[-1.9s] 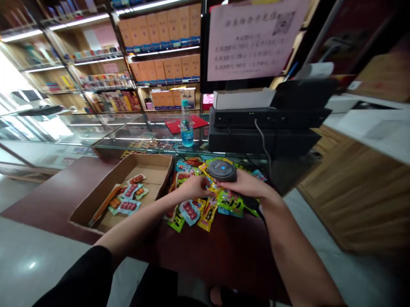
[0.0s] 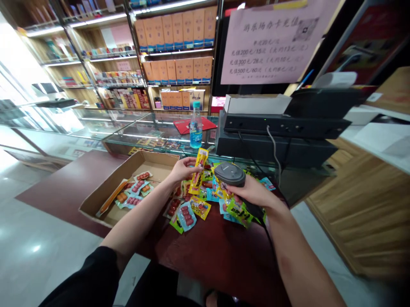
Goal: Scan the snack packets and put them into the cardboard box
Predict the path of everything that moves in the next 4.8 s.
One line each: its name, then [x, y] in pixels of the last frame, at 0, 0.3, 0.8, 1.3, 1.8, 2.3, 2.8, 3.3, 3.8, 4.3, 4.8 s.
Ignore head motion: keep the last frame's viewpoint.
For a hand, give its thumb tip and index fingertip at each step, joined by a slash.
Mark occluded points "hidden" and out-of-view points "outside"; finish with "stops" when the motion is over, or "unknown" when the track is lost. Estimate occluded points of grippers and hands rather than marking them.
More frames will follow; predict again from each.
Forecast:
gray barcode scanner: [231, 176] [229, 175] [229, 176] [227, 176] [224, 180] [219, 184] [217, 183] [220, 182] [223, 180] stops
long yellow sausage packet: [199, 171] [149, 162] [151, 172] [154, 181] stops
small yellow snack packet: hidden hidden hidden hidden [198, 186] [198, 181] [197, 182] [156, 164] hidden hidden hidden
left hand: [203, 170]/[200, 163] [157, 158]/[154, 154] [188, 172]/[185, 166] [203, 193]/[200, 189] [201, 197]/[198, 188] [202, 183]/[196, 181] [202, 183]/[195, 179] [162, 167]/[156, 163] [179, 171]/[175, 168] [197, 189]/[194, 181] [192, 177]/[192, 180]
right hand: [224, 189]/[228, 191] [222, 191]/[228, 193] [224, 190]/[228, 191] [225, 191]/[228, 193] [222, 195]/[225, 196] [217, 198]/[214, 194] [217, 199]/[219, 199] [215, 197]/[220, 197] [218, 195]/[222, 196] stops

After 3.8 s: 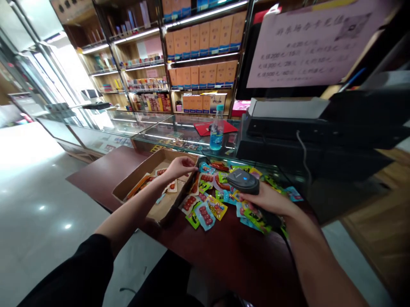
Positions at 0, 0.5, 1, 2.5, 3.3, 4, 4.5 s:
green snack packet: hidden hidden [211, 181] [213, 172] [213, 173] [161, 174] [161, 174]
left hand: [199, 169]/[194, 166] [214, 190]/[211, 182] [210, 177]/[209, 180] [217, 177]/[211, 168] [216, 176]/[209, 168] [171, 162]/[165, 159] [218, 185]/[225, 181]

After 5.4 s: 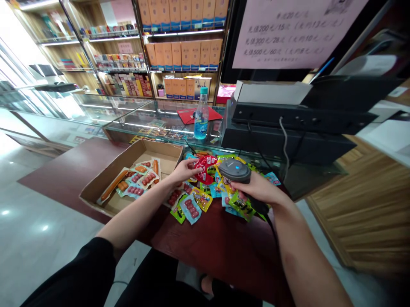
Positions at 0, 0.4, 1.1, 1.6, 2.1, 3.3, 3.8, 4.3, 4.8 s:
gray barcode scanner: [234, 171] [229, 174] [223, 180] [226, 177] [229, 177] [229, 174] [237, 210] [214, 210] [217, 204]
red snack packet: [204, 168] [203, 171] [200, 164] [195, 158] [139, 186] hidden hidden hidden hidden
light blue snack packet: hidden hidden hidden hidden hidden [203, 195] [207, 186] [203, 191] [202, 172]
left hand: [205, 169]/[203, 162] [205, 170]/[202, 167] [201, 166]/[194, 161] [196, 159]/[189, 154] [142, 169]/[138, 167] [199, 195]/[198, 190] [195, 189]/[207, 184] [202, 198]/[205, 185] [204, 175]/[199, 171]
right hand: [229, 186]/[232, 187] [225, 189]/[229, 190] [221, 194]/[225, 196] [221, 192]/[226, 192] [222, 194]/[227, 192] [222, 189]/[225, 190] [224, 220]/[229, 228] [200, 215]/[205, 223] [204, 214]/[208, 222]

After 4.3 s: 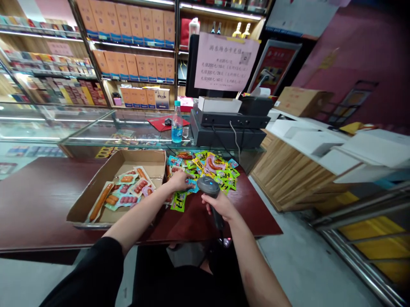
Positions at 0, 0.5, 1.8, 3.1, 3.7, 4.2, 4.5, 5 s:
light blue snack packet: [192, 183] [190, 167] [159, 154] [118, 197] stops
yellow snack packet: [192, 185] [192, 185] [192, 185] [192, 179] [192, 167] [188, 164] [185, 162] hidden
left hand: [193, 187]/[192, 178] [193, 168]/[187, 167] [161, 154]/[156, 151] [191, 184]/[189, 178] [196, 167]/[192, 166] unknown
right hand: [201, 195]/[205, 200] [202, 194]/[206, 198] [195, 195]/[199, 200] [205, 199]/[209, 204] [200, 203]/[203, 206] [200, 204]/[203, 207] [201, 202]/[204, 207] [197, 201]/[201, 204]

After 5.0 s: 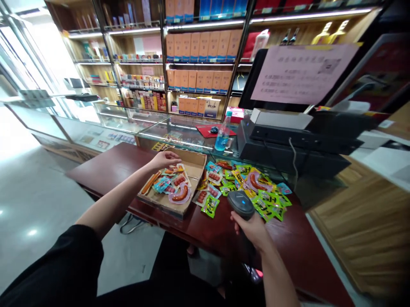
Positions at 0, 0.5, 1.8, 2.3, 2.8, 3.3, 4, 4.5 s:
gray barcode scanner: [241, 205] [254, 213] [251, 215] [246, 213] [245, 212] [243, 208] [252, 212] [269, 221]
green snack packet: [228, 187] [228, 187] [232, 185] [232, 185] [232, 185] [198, 166] hidden hidden
left hand: [183, 162]/[179, 160] [232, 187]/[230, 185] [236, 189]/[232, 183] [238, 184]/[230, 181] [237, 184]/[230, 182] [203, 165]/[197, 163] [227, 181]/[222, 177] [240, 196]/[241, 193]
right hand: [230, 212]/[233, 218] [243, 220]/[246, 226] [242, 222]/[243, 226] [237, 221]/[239, 226] [236, 221]/[238, 226] [231, 216]/[235, 222] [242, 220]/[244, 226] [255, 227]/[259, 236]

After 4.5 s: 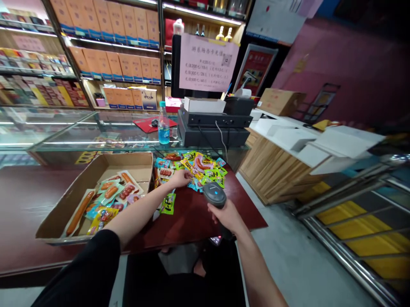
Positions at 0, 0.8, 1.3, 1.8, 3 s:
gray barcode scanner: [215, 194] [205, 195] [201, 193] [203, 194] [217, 196]
light blue snack packet: [195, 183] [180, 177] [182, 180] [180, 178] [97, 215]
left hand: [191, 181]/[192, 179] [182, 182]/[181, 173] [182, 182]/[181, 177] [182, 179]/[180, 175] [194, 179]/[191, 175]
right hand: [207, 205]/[211, 210] [199, 205]/[202, 209] [195, 203]/[198, 207] [196, 205]/[199, 209] [209, 206]/[212, 210]

